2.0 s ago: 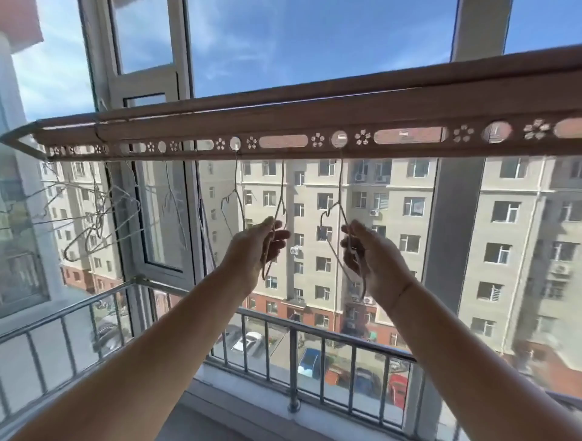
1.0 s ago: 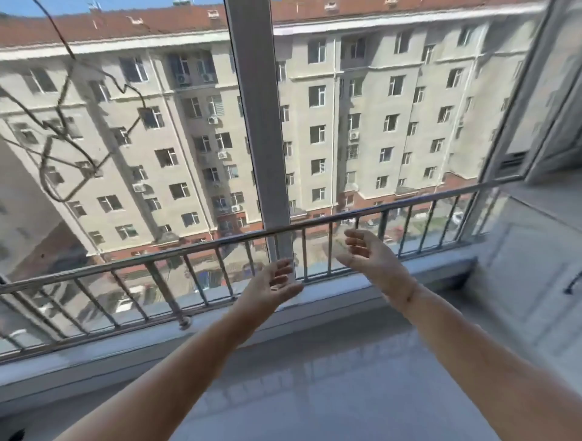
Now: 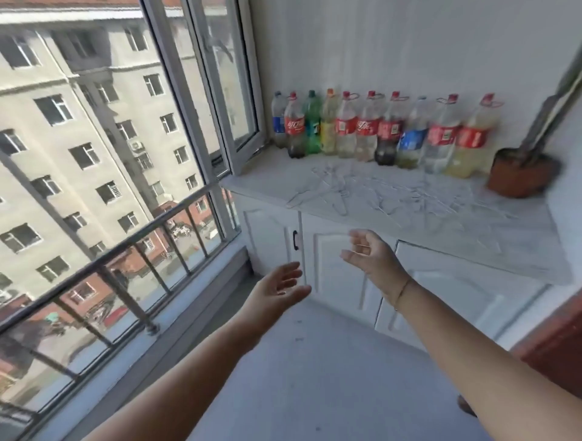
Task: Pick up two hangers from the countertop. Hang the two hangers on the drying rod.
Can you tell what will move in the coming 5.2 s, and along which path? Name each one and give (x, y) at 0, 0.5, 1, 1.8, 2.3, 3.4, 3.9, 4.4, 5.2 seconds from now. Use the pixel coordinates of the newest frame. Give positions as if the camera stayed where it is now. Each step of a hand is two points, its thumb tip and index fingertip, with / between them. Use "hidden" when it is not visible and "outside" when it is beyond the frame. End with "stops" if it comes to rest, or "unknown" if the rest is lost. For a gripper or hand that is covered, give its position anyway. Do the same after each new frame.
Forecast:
pale pink wire hanger: hidden (302, 196) (302, 196) (302, 196) (307, 190) (315, 189) (312, 155) (297, 194) (201, 371)
white wire hanger: hidden hidden (387, 179) (388, 192) (384, 163) (366, 156) (376, 145) (373, 147) (248, 256)
left hand: (310, 287)/(302, 262) (358, 208)/(355, 197) (370, 182)/(367, 177) (354, 183)/(350, 184) (328, 188)/(324, 189) (319, 160)/(317, 161) (317, 142)/(311, 146) (302, 147)/(301, 147) (164, 293)/(176, 284)
right hand: (340, 251)/(345, 233) (398, 202)/(402, 197) (406, 194)/(409, 196) (402, 200)/(405, 201) (386, 175)/(387, 176) (374, 159)/(374, 158) (376, 139)/(375, 139) (360, 133)/(361, 134) (218, 231)/(219, 233)

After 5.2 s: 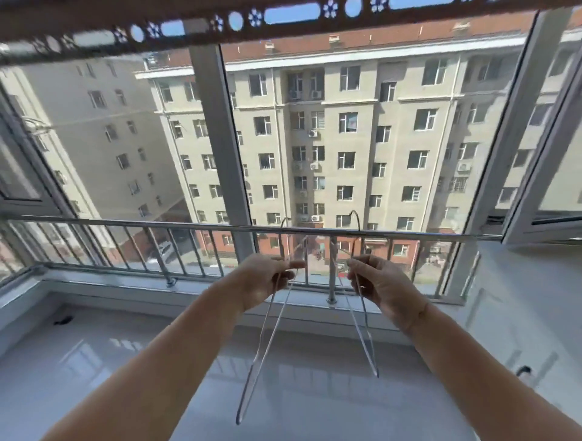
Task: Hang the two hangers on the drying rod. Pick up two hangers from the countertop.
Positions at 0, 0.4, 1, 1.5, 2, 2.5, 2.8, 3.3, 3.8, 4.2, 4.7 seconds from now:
pale pink wire hanger: (268, 327) (81, 333) (18, 223) (28, 151) (22, 138) (13, 136) (2, 130) (2, 130) hidden hidden hidden
white wire hanger: (358, 302) (190, 276) (114, 185) (107, 128) (99, 122) (91, 127) (93, 125) (93, 125) (93, 125) hidden hidden
left hand: (288, 267)/(298, 269) (119, 253)/(134, 256) (39, 185)/(52, 180) (34, 119)/(43, 111) (27, 103)/(32, 95) (26, 109)/(39, 112) outside/(10, 125) (72, 203)/(83, 202) (212, 248)/(225, 234) (367, 321)/(379, 297) (556, 371)/(562, 351)
right hand: (348, 262)/(348, 264) (172, 236)/(169, 236) (90, 156)/(82, 148) (79, 99)/(69, 91) (71, 97)/(66, 90) (69, 105)/(65, 102) (89, 121)/(86, 122) (120, 178)/(137, 173) (261, 227)/(285, 210) (442, 311)/(478, 297) outside

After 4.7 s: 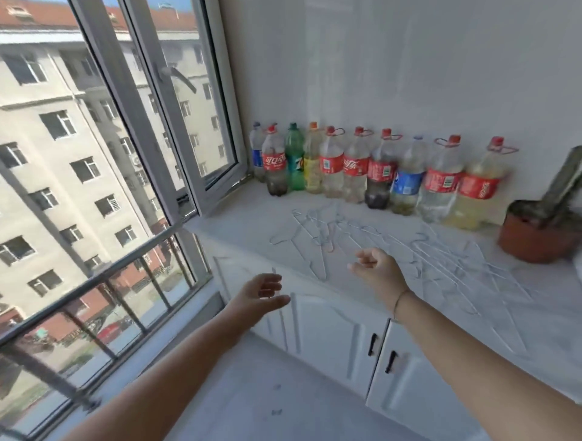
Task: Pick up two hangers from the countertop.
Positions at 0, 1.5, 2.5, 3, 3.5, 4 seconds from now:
pale blue wire hanger: hidden (347, 241) (347, 241) (347, 241) (347, 241) (356, 233)
white wire hanger: hidden (327, 213) (337, 220) (356, 222) (366, 225) (374, 224)
left hand: (289, 300)/(281, 281) (292, 231)/(287, 230) (299, 241)/(294, 245) (306, 239)/(303, 239) (343, 242)/(342, 242) (351, 231)/(353, 231)
right hand: (348, 265)/(354, 257) (311, 221)/(316, 221) (330, 218)/(340, 216) (350, 220)/(357, 223) (361, 223)/(371, 225) (368, 220)/(371, 224)

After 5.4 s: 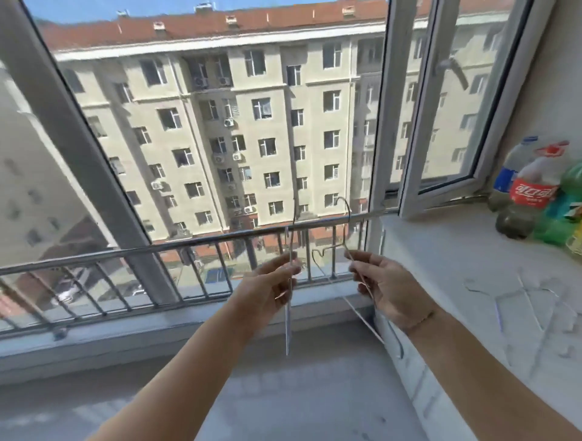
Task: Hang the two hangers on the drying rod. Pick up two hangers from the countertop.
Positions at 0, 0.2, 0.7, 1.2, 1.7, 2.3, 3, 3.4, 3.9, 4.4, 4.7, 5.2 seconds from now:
pale blue wire hanger: (289, 286) (151, 298) outside outside outside outside stops
white wire hanger: (355, 286) (236, 288) outside outside outside outside stops
left hand: (298, 272)/(301, 256) (160, 280)/(163, 264) outside outside outside outside (61, 304)/(95, 278) (259, 351)/(277, 321) (482, 427)/(477, 395) outside outside outside
right hand: (353, 263)/(344, 255) (241, 253)/(230, 247) outside outside outside outside (99, 264)/(147, 241) (328, 334)/(359, 317) outside outside outside outside

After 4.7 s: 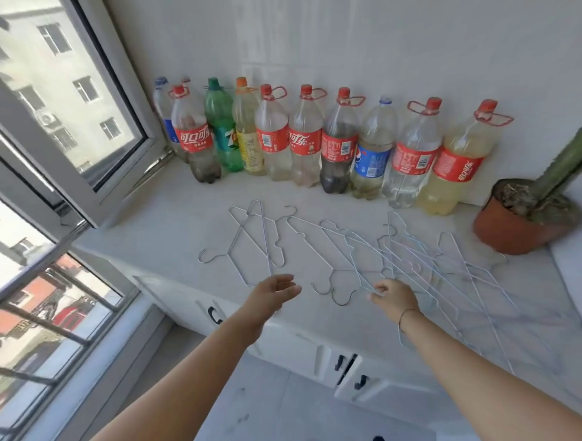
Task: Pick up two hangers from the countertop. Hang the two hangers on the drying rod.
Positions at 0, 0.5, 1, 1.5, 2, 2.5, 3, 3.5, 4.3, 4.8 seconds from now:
lavender wire hanger: (249, 250) (249, 250) (249, 250) (249, 250) (252, 258) (252, 255) (240, 276) outside hidden hidden
light blue wire hanger: (362, 262) (373, 265) (357, 266) (314, 241) (300, 238) (300, 243) (300, 250) (176, 356) hidden hidden
left hand: (299, 289)/(296, 278) (308, 281)/(301, 277) (290, 273)/(282, 270) (243, 261)/(236, 268) (238, 268)/(240, 272) (240, 254)/(241, 251) (238, 259)/(237, 252) outside unknown
right hand: (368, 296)/(373, 290) (372, 293)/(373, 294) (344, 263)/(352, 259) (305, 234)/(305, 232) (293, 231)/(293, 229) (293, 231)/(288, 233) (290, 232)/(278, 231) (118, 318)/(90, 333) unknown

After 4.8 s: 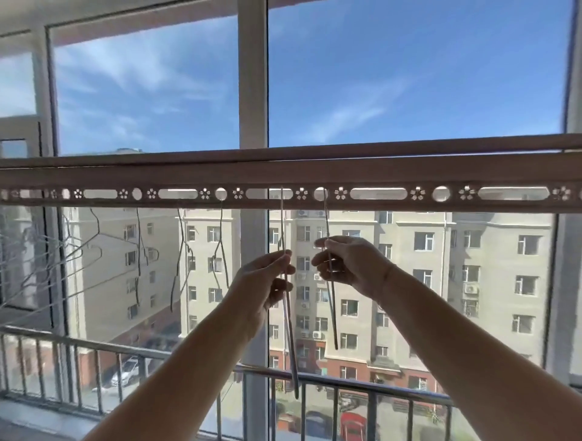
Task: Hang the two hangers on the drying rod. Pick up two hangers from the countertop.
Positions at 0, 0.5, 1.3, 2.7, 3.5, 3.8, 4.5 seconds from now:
lavender wire hanger: (287, 296) (276, 284) (266, 276) hidden hidden hidden hidden
left hand: (289, 258)/(296, 255) (278, 250)/(284, 248) (261, 265)/(271, 273) outside outside outside outside
right hand: (325, 242)/(312, 245) (322, 248)/(311, 252) (336, 258)/(324, 266) outside unknown

